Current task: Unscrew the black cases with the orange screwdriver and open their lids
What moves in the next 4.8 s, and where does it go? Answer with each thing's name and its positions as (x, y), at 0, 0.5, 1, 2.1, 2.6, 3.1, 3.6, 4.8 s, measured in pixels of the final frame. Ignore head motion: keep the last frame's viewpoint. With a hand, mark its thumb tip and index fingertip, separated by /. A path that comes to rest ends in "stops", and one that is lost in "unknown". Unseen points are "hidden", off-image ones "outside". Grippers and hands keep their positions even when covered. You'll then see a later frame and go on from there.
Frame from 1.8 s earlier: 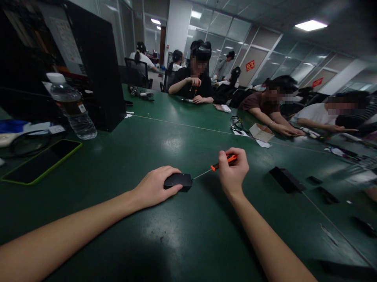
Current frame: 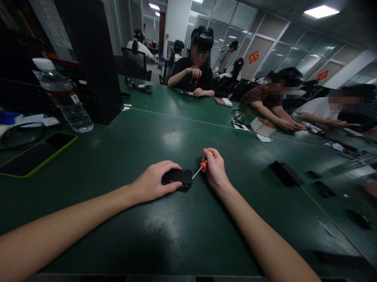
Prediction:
orange and black screwdriver: (203, 165) (200, 161) (198, 161) (201, 159) (206, 158) (198, 160) (195, 160) (193, 156)
black case with green circuit board: (177, 182) (176, 172) (179, 172) (182, 171) (177, 177) (177, 175) (178, 175) (174, 173)
flat black case lid: (178, 175) (171, 162) (172, 162) (178, 161) (177, 170) (177, 169) (178, 170) (173, 155)
left hand: (181, 183)/(182, 171) (175, 166)/(173, 159) (175, 167)/(175, 158) (177, 170)/(178, 164) (179, 175)/(178, 166) (179, 176)/(178, 166) (180, 177)/(178, 167) (174, 159)/(174, 158)
right hand: (203, 148)/(206, 151) (203, 147)/(205, 156) (200, 150)/(203, 159) (202, 148)/(205, 159) (209, 145)/(211, 152) (203, 148)/(206, 155) (199, 149)/(202, 155) (199, 151)/(199, 153)

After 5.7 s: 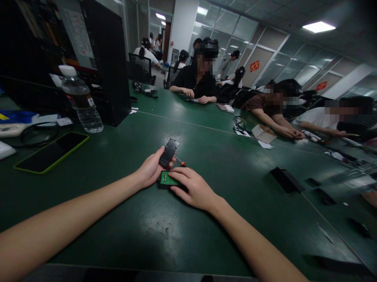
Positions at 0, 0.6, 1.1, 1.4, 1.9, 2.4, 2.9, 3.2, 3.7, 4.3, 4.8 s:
black case with green circuit board: (171, 179) (173, 204) (265, 200) (296, 202) (302, 209) (305, 214) stops
flat black case lid: (168, 153) (169, 155) (174, 159) (184, 165) (192, 177) (189, 189) (315, 209) (317, 214) (314, 208) (308, 205) (310, 211)
left hand: (165, 147)/(175, 152) (164, 148)/(175, 153) (178, 159)/(176, 161) (185, 167)/(180, 171) (188, 181)/(187, 179) (191, 190)/(182, 191) (189, 204)/(196, 200) (189, 201)/(197, 200) (189, 201)/(199, 200) (189, 201)/(198, 200) (188, 201)/(195, 197)
right hand: (172, 190)/(166, 176) (173, 217)/(166, 196) (267, 209)/(266, 192) (296, 203)/(300, 192) (294, 204)/(299, 194) (192, 184)/(182, 188) (299, 210)/(297, 198) (317, 216)/(321, 210) (316, 212)/(318, 207) (317, 211)/(317, 206) (335, 200)/(330, 203)

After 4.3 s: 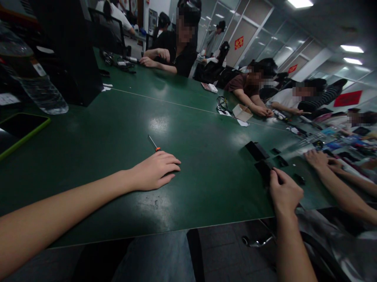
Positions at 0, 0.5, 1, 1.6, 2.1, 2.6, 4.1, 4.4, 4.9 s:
orange and black screwdriver: (158, 150) (158, 150) (158, 150) (158, 150) (160, 161) (165, 152) (197, 155) (194, 153) (191, 153)
black case with green circuit board: (256, 152) (256, 152) (256, 152) (256, 152) (255, 153) (190, 140) (171, 157) (171, 156) (168, 158)
flat black case lid: (259, 150) (259, 150) (259, 150) (259, 150) (257, 150) (191, 136) (171, 153) (172, 153) (169, 155)
left hand: (175, 176)/(183, 175) (174, 176)/(180, 173) (174, 176)/(181, 173) (173, 175)/(181, 171) (167, 167)/(170, 160) (168, 158)/(174, 149) (161, 143)/(168, 146) stops
right hand: (274, 171)/(275, 168) (287, 161)/(283, 164) (272, 154)/(268, 161) (267, 153)/(266, 162) (259, 148)/(262, 150) (193, 146)/(192, 135) (189, 135)/(189, 145) (178, 148)/(181, 150) (178, 153)/(177, 154)

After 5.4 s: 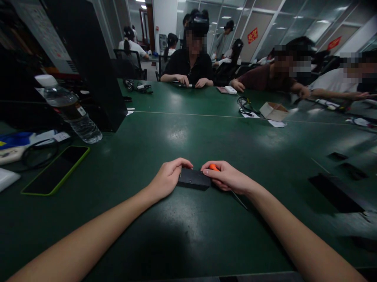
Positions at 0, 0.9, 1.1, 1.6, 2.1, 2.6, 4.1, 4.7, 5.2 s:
orange and black screwdriver: (220, 174) (218, 174) (216, 177) (256, 141) (218, 141) (216, 143) (203, 151) (205, 152) (200, 152)
black case with green circuit board: (195, 180) (193, 177) (191, 177) (187, 174) (187, 174) (187, 174) (186, 177) (192, 182) (193, 182)
flat black case lid: (195, 176) (195, 174) (193, 174) (189, 171) (189, 171) (189, 171) (189, 174) (195, 180) (195, 179)
left hand: (182, 165)/(192, 167) (196, 179)/(191, 158) (202, 192)/(190, 156) (196, 188)/(186, 153) (195, 187)/(189, 156) (195, 187)/(192, 158) (197, 187)/(191, 161) (201, 198)/(197, 162) (202, 198)/(197, 163)
right hand: (201, 171)/(201, 173) (199, 179)/(211, 178) (198, 179)/(208, 182) (307, 66)/(269, 123) (211, 121)/(210, 142) (210, 123)/(210, 144) (206, 159)/(199, 158) (202, 151)/(193, 149) (200, 149)/(191, 150)

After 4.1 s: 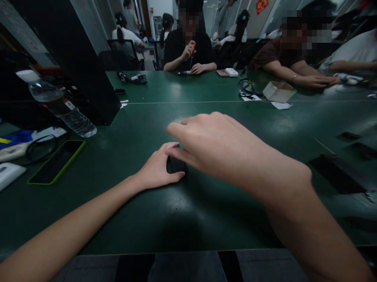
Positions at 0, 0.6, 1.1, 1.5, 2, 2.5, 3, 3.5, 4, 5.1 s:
orange and black screwdriver: (181, 137) (181, 138) (177, 138) (180, 132) (177, 135) (182, 131) (186, 130) (179, 138) (179, 143) (175, 146)
black case with green circuit board: (177, 165) (182, 170) stops
flat black case lid: (177, 162) (183, 167) stops
left hand: (185, 174)/(180, 149) (188, 184)/(186, 150) (189, 184)/(186, 151) (189, 185)/(187, 150) (189, 185)/(186, 151) (189, 185)/(187, 149) (189, 185)/(187, 149) (189, 184)/(187, 150) (189, 184)/(186, 152) (190, 187)/(188, 153)
right hand: (182, 144)/(177, 144) (175, 136)/(168, 135) (174, 134)/(167, 136) (176, 130)/(170, 130) (170, 133)/(166, 130) (172, 124)/(174, 123) (177, 117)/(181, 119) (172, 138)/(168, 141) (175, 144)/(157, 142) (179, 151)/(169, 153)

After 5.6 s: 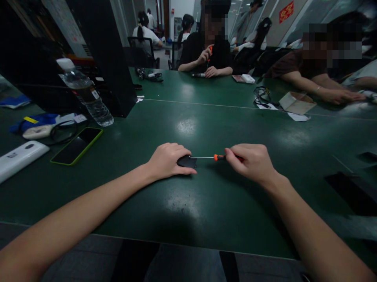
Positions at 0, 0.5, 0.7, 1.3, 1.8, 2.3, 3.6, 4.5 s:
orange and black screwdriver: (218, 157) (228, 158) (229, 157) (228, 159) (211, 166) (217, 161) (208, 157) (208, 157)
flat black case lid: (187, 161) (188, 160) (189, 159) (189, 159) (191, 162) (191, 160) (190, 160) (176, 136)
left hand: (197, 176)/(190, 158) (198, 171)/(190, 157) (199, 170)/(190, 156) (200, 170)/(191, 156) (202, 174)/(195, 158) (202, 173)/(197, 157) (193, 170)/(192, 155) (170, 127)/(185, 138)
right hand: (224, 151)/(236, 164) (236, 151)/(250, 165) (237, 149)/(252, 164) (230, 150)/(242, 163) (214, 159)/(228, 173) (216, 153)/(225, 166) (206, 160)/(202, 158) (185, 176)/(182, 156)

